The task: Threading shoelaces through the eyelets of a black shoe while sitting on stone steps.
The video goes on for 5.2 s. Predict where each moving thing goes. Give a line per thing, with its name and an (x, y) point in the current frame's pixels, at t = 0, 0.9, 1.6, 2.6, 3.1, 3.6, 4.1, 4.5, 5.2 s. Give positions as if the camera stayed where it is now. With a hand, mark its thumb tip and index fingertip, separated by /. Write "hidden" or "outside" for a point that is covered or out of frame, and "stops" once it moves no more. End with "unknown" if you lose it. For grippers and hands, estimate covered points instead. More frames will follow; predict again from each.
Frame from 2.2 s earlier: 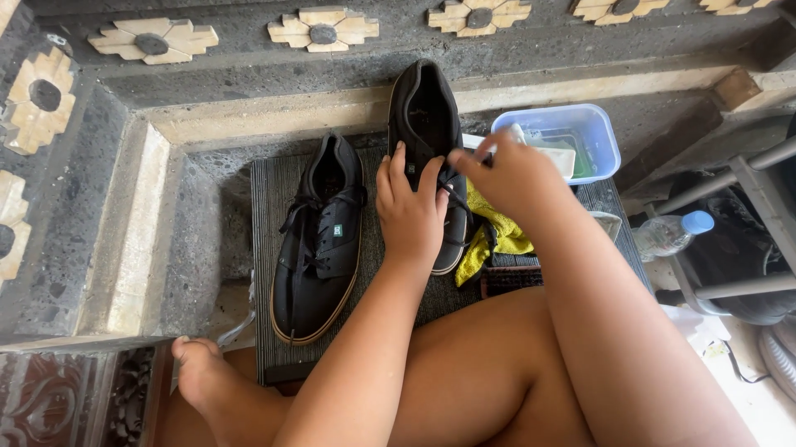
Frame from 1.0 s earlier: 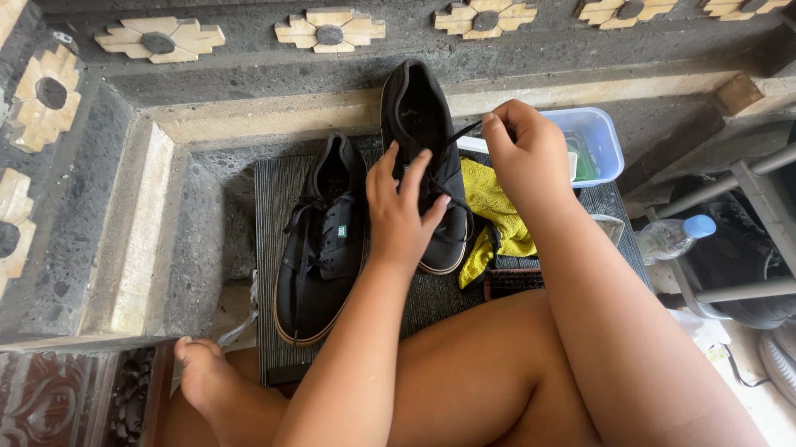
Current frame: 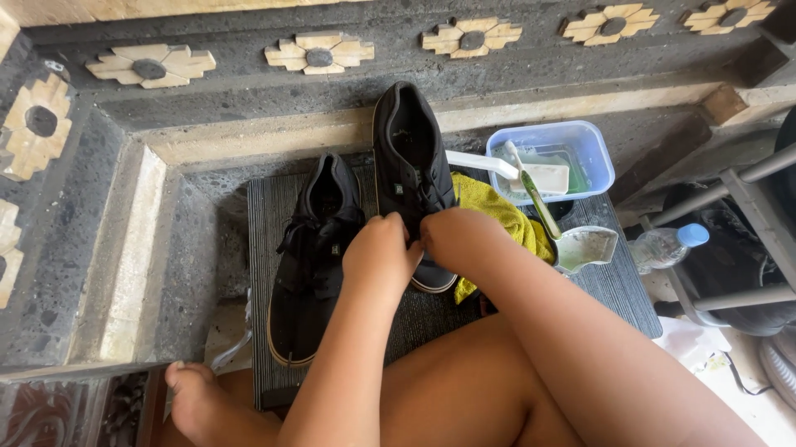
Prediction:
black shoelace: (422, 211) (406, 191) (405, 192) (410, 185) (411, 180) (438, 173) (431, 196) (454, 144) (435, 185)
left hand: (412, 247)/(402, 244) (390, 188)/(389, 185) (387, 192)/(386, 191) (403, 179)/(393, 168) (414, 181)/(400, 162) (392, 193)/(403, 163) (396, 201)/(405, 159) (408, 201)/(406, 159) (455, 221)/(387, 181)
right hand: (426, 240)/(439, 248) (417, 190)/(416, 171) (416, 190)/(414, 172) (422, 179)/(412, 168) (423, 174)/(418, 173) (501, 118)/(494, 116) (429, 176)/(466, 214) (560, 86)/(536, 89) (439, 167)/(430, 180)

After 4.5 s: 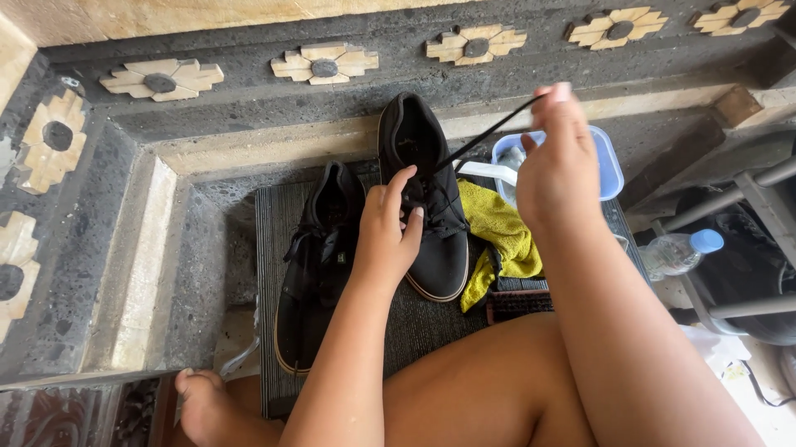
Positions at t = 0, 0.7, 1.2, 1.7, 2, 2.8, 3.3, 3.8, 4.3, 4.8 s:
black shoelace: (459, 154) (440, 194) (444, 194) (441, 177) (430, 183) (432, 189) (433, 181) (454, 172) (427, 213) (431, 221)
left hand: (413, 210)/(411, 168) (462, 228)/(392, 190) (457, 232)/(395, 184) (458, 230)/(399, 183) (460, 233)/(401, 183) (453, 243)/(400, 184) (453, 244)/(400, 183) (458, 245)/(413, 182) (420, 234)/(403, 189) (421, 214)/(418, 217)
right hand: (565, 95)/(541, 98) (444, 176)/(436, 188) (446, 154)/(444, 178) (433, 187)/(439, 155) (424, 169)/(430, 162) (432, 178)/(429, 174) (431, 174)/(434, 165) (448, 136)/(444, 156) (431, 212)/(446, 221) (440, 213)/(454, 210)

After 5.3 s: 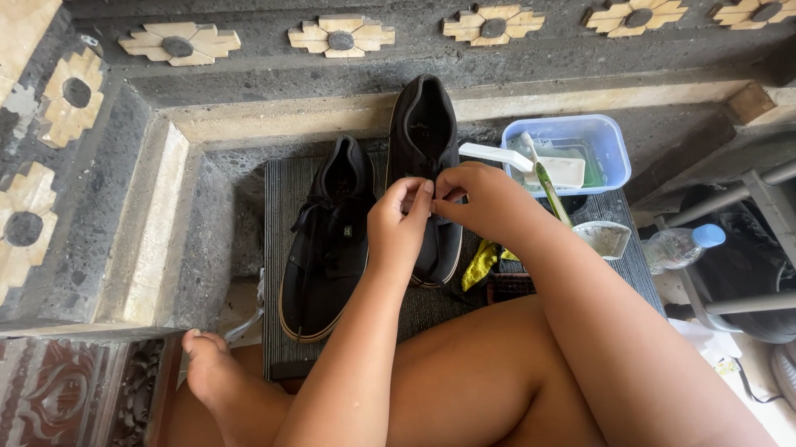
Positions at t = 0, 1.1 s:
black shoelace: (434, 201) (434, 227)
right hand: (435, 203)/(438, 202) (441, 230)/(429, 237)

